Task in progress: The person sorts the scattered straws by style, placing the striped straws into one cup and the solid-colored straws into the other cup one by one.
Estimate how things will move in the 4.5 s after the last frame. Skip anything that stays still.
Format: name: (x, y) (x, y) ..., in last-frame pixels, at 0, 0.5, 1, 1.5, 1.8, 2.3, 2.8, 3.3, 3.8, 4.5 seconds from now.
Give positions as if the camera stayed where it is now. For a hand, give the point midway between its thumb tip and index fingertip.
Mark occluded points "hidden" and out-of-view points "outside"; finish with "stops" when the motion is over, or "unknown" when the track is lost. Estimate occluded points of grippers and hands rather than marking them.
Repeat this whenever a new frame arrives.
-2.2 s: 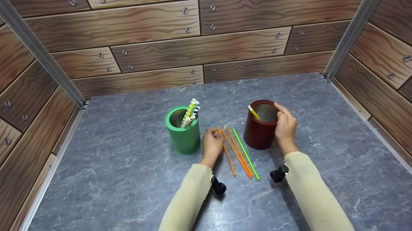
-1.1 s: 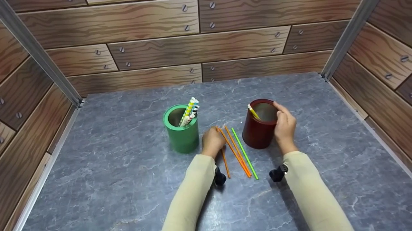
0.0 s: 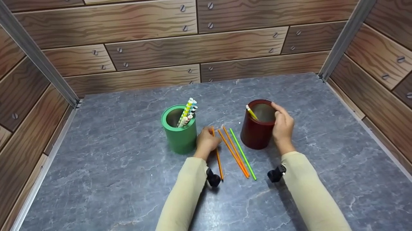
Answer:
orange straw: (218, 153) (220, 151) (225, 144) (230, 129) (230, 119) (229, 107) (235, 108) (246, 112) (253, 117) (269, 120)
left hand: (223, 138) (220, 135) (225, 128) (226, 115) (224, 107) (218, 102) (230, 105) (244, 109) (251, 116) (247, 121)

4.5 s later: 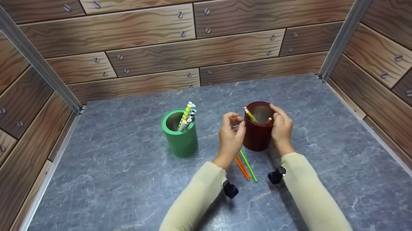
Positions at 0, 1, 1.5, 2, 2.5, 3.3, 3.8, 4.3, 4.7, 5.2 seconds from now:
orange straw: (238, 163) (238, 163) (238, 163) (238, 163) (226, 159) (224, 157) (225, 157) (232, 147) (232, 138) (232, 127)
left hand: (246, 123) (227, 135) (224, 136) (227, 139) (228, 142) (227, 142) (226, 136) (229, 128) (228, 119) (222, 111)

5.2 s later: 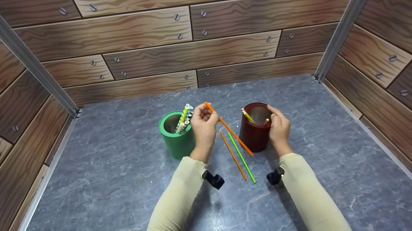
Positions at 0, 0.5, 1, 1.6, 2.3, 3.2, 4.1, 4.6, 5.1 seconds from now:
orange straw: (229, 129) (225, 113) (233, 113) (246, 116) (251, 120) (266, 122) hidden hidden hidden
left hand: (219, 113) (210, 106) (223, 110) (241, 112) (248, 117) (238, 121) (225, 135) (226, 138) (229, 139)

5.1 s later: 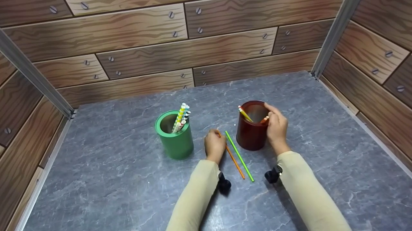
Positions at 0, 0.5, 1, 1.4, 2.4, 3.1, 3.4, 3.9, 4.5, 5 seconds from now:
orange straw: (231, 154) (229, 155) (229, 156) (227, 160) (225, 152) (225, 138) (225, 129) (222, 116) (226, 109) (236, 112)
left hand: (226, 137) (226, 139) (228, 138) (227, 137) (220, 133) (219, 121) (218, 113) (214, 104) (217, 106) (229, 109)

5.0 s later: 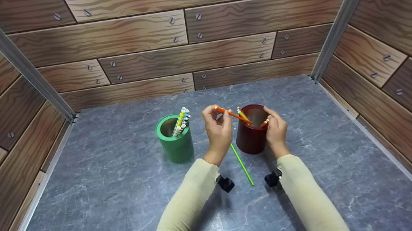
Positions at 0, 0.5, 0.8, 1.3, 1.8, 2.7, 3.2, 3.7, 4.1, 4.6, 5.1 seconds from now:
orange straw: (236, 116) (244, 119) stops
green straw: (239, 160) (239, 160) (239, 160) (239, 160) (239, 160) (239, 160) (239, 160) (239, 160) (239, 160) (240, 160) (228, 166)
left hand: (229, 113) (239, 115) (245, 117) (247, 119) (242, 120) (230, 128) (231, 137) (232, 140) (233, 140) (233, 144) (232, 145)

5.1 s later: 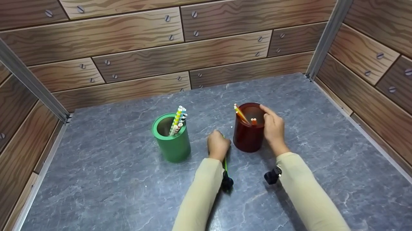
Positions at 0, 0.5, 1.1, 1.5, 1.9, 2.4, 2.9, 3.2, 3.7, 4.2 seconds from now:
green straw: (226, 164) (224, 163) (223, 162) (226, 155) (224, 146) (225, 131) (224, 116) (226, 111) (236, 115) (243, 119)
left hand: (229, 144) (230, 142) (226, 137) (226, 131) (223, 123) (222, 113) (216, 107) (213, 107) (227, 113) (237, 117)

